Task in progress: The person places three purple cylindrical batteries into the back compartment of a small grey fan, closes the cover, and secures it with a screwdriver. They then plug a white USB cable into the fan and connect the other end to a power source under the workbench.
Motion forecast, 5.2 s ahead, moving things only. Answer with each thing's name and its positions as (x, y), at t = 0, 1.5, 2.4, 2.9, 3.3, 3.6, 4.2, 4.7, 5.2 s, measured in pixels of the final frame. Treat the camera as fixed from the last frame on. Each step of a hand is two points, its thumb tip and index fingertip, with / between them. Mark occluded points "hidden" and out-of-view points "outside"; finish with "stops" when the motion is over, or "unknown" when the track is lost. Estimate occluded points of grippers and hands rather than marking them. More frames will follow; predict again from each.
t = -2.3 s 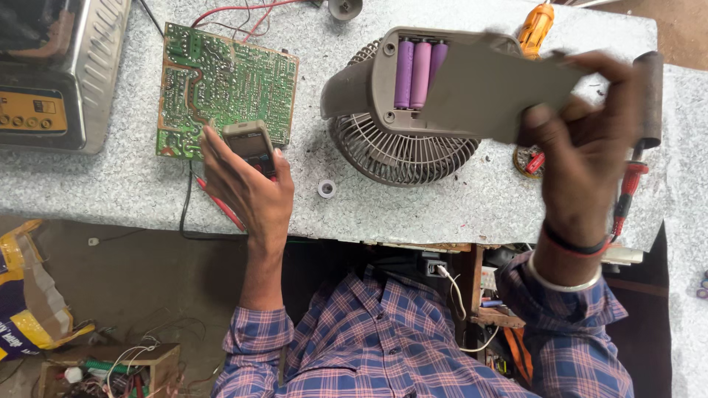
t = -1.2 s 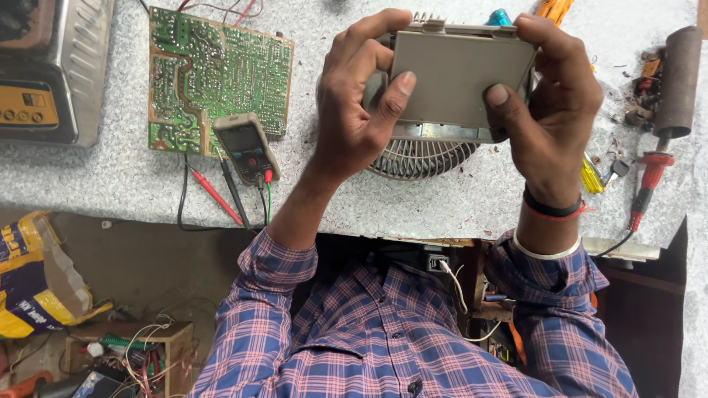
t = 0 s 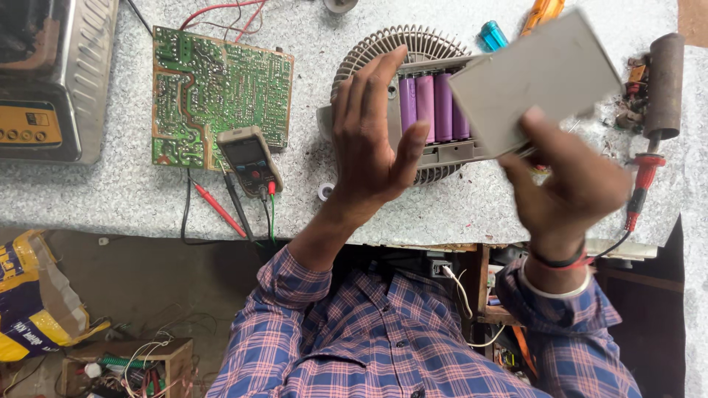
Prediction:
small grey fan: (412, 105) (415, 98) (422, 100) (423, 97) (427, 95) (430, 94) (433, 98) stops
grey battery cover: (533, 84) (466, 105) (455, 108) (448, 100) (451, 102) (452, 106) (450, 125) (451, 133) (460, 130)
left hand: (421, 131)/(396, 56) (441, 158)/(398, 64) (429, 154)/(397, 63) (427, 146)/(393, 60) (424, 147)/(399, 60) (426, 151)/(406, 60) (432, 142)/(411, 85) (435, 149)/(416, 95) (446, 146)/(421, 94)
right hand: (497, 151)/(531, 115) (452, 160)/(456, 127) (492, 159)/(515, 104) (482, 150)/(503, 108) (486, 147)/(531, 55) (481, 140)/(516, 58) (477, 168)/(518, 61) (466, 178)/(529, 63) (442, 181)/(542, 73)

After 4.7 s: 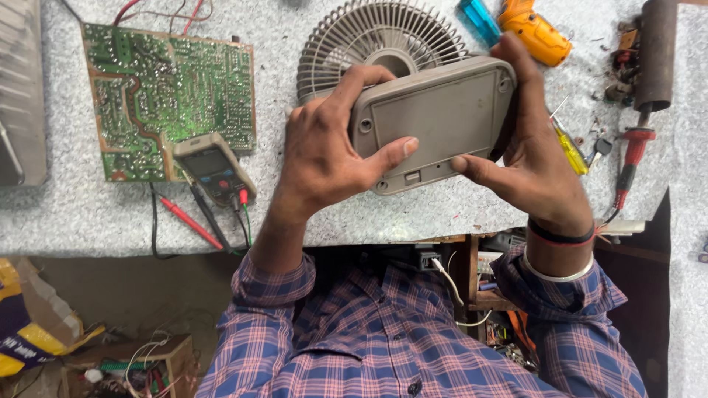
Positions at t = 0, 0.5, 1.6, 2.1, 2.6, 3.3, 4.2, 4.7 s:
small grey fan: (409, 91) (408, 93) (407, 99) (401, 100) (403, 100) (409, 99) (420, 77) (416, 86)
grey battery cover: (431, 124) (441, 121) (421, 134) (413, 145) (408, 141) (421, 137) (458, 114) (447, 125)
left hand: (415, 143)/(391, 85) (427, 140)/(396, 84) (373, 128)/(363, 98) (365, 144)/(356, 104) (367, 142)/(353, 100) (361, 136)/(359, 105) (378, 103)/(389, 86) (359, 112)/(378, 93)
right hand: (450, 172)/(513, 41) (426, 174)/(527, 54) (475, 162)/(479, 154) (472, 161)/(481, 153) (460, 156)/(472, 157) (479, 161)/(481, 151) (483, 156)/(501, 140) (478, 149)/(489, 134)

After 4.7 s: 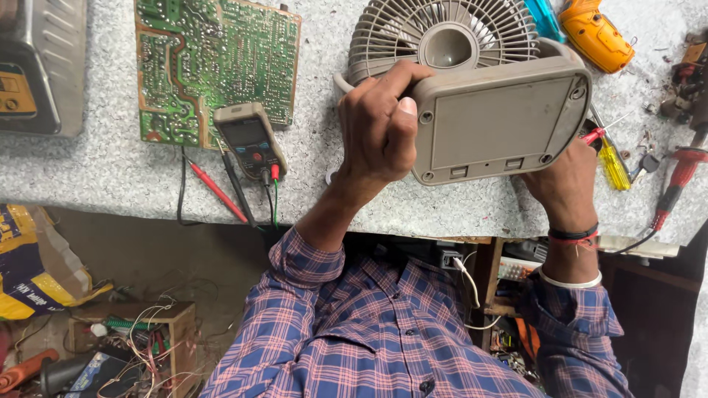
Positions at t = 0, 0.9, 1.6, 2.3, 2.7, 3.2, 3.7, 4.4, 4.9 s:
small grey fan: (470, 77) (474, 68) (452, 85) (452, 87) (448, 91) (450, 92) (445, 94) (337, 54) (470, 81)
grey battery cover: (498, 122) (502, 102) (447, 126) (445, 142) (441, 149) (446, 154) (437, 133) (254, 28) (461, 118)
left hand: (408, 99)/(426, 80) (412, 56)/(424, 70) (365, 80)/(377, 80) (367, 99)/(381, 94) (365, 103)/(381, 99) (367, 109)/(384, 106) (354, 83)/(369, 91) outside/(243, 26) (392, 64)/(389, 76)
right hand: (510, 152)/(524, 138) (511, 148)/(529, 145) (503, 157)/(519, 157) (498, 160)/(518, 160) (496, 160)/(516, 158) (516, 159)/(523, 160) (589, 140)/(579, 150) (627, 132)/(638, 129) (612, 124)/(610, 126)

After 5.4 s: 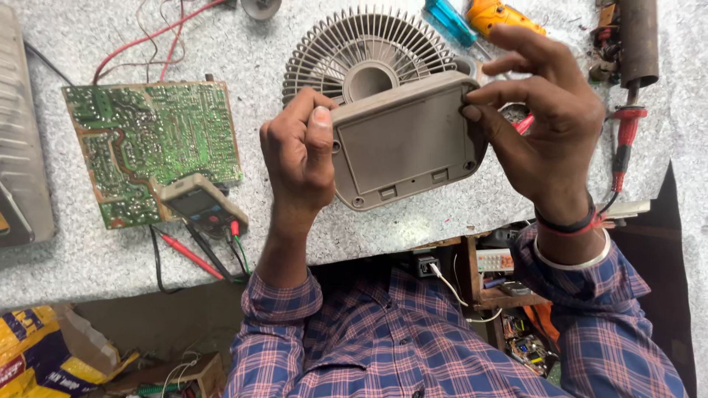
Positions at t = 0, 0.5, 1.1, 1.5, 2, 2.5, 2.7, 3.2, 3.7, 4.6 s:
grey battery cover: (403, 144) (405, 144) (407, 140) (408, 141) (405, 139) (387, 142) (387, 141) (410, 133) (417, 129) (426, 131)
small red screwdriver: (524, 124) (524, 124) (524, 124) (524, 124) (524, 124) (524, 124) (517, 131) (660, 104) (534, 140) (586, 129)
left hand: (323, 108)/(333, 117) (322, 108)/(333, 119) (322, 104)/(333, 115) (323, 104)/(334, 117) (319, 104)/(333, 116) (304, 110)/(320, 125) (306, 107)/(319, 121) (329, 98)/(336, 118) (347, 95)/(341, 123) (388, 117)/(373, 123)
right hand: (462, 105)/(475, 93) (474, 104)/(491, 86) (485, 94)/(499, 67) (493, 92)/(509, 67) (486, 82)/(505, 68) (529, 125)/(520, 117) (521, 131)/(517, 119) (609, 98)/outside (516, 94)/(543, 80) (507, 93)/(574, 48)

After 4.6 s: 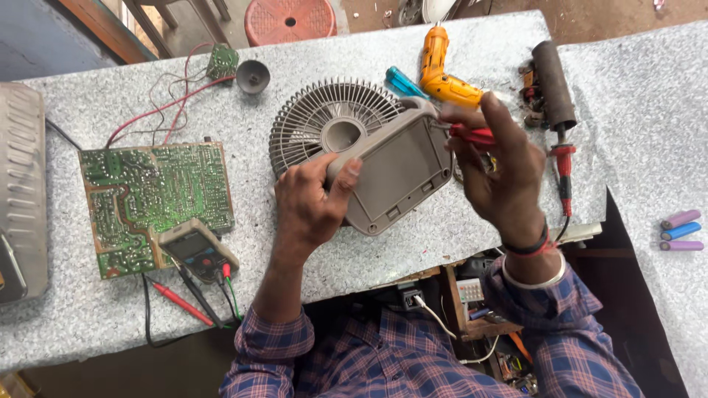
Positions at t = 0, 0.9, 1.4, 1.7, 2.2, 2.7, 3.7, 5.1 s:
grey battery cover: (396, 172) (395, 175) (400, 174) (403, 172) (399, 173) (401, 173) (403, 199) hidden
small red screwdriver: (472, 135) (474, 143) (479, 142) (485, 137) (481, 144) (479, 141) (541, 118) (512, 142)
left hand: (361, 162)/(351, 170) (360, 168)/(346, 174) (364, 170)/(352, 179) (368, 168)/(352, 181) (365, 169)/(350, 178) (366, 171)/(348, 185) (371, 202)/(352, 185) (356, 216)/(369, 201)
right hand: (455, 137)/(492, 99) (449, 151)/(500, 87) (450, 141)/(514, 90) (452, 134)/(508, 85) (450, 136)/(494, 90) (449, 140)/(509, 94) (521, 111)/(531, 96) (424, 188)/(416, 163)

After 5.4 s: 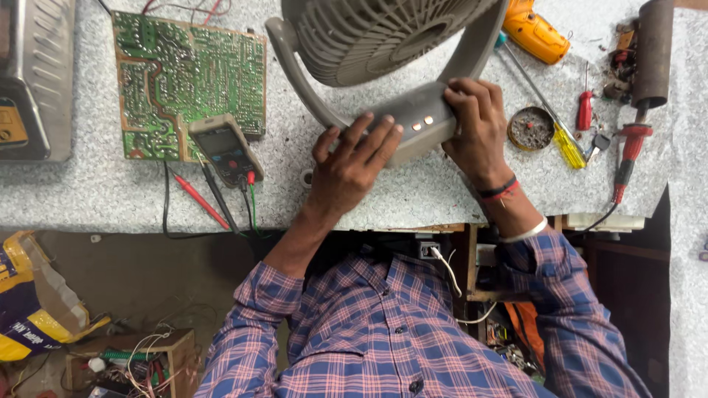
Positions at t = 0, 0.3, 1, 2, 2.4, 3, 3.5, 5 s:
small grey fan: (387, 61) (383, 61) (445, 99) (424, 78) (421, 72) (434, 72) (427, 82) (429, 76)
left hand: (389, 146)/(401, 130) (370, 165)/(383, 131) (300, 107)/(307, 62) (305, 98)/(309, 54) (291, 45)/(296, 17) (289, 52)/(285, 7) (284, 47)/(310, 45) (289, 55)/(315, 37)
right hand: (446, 122)/(448, 94) (429, 145)/(444, 96) (622, 103)/(619, 76) (435, 164)/(442, 141) (504, 97)/(544, 53) (530, 69)/(567, 9) (537, 29)/(545, 19) (484, 132)/(545, 100)

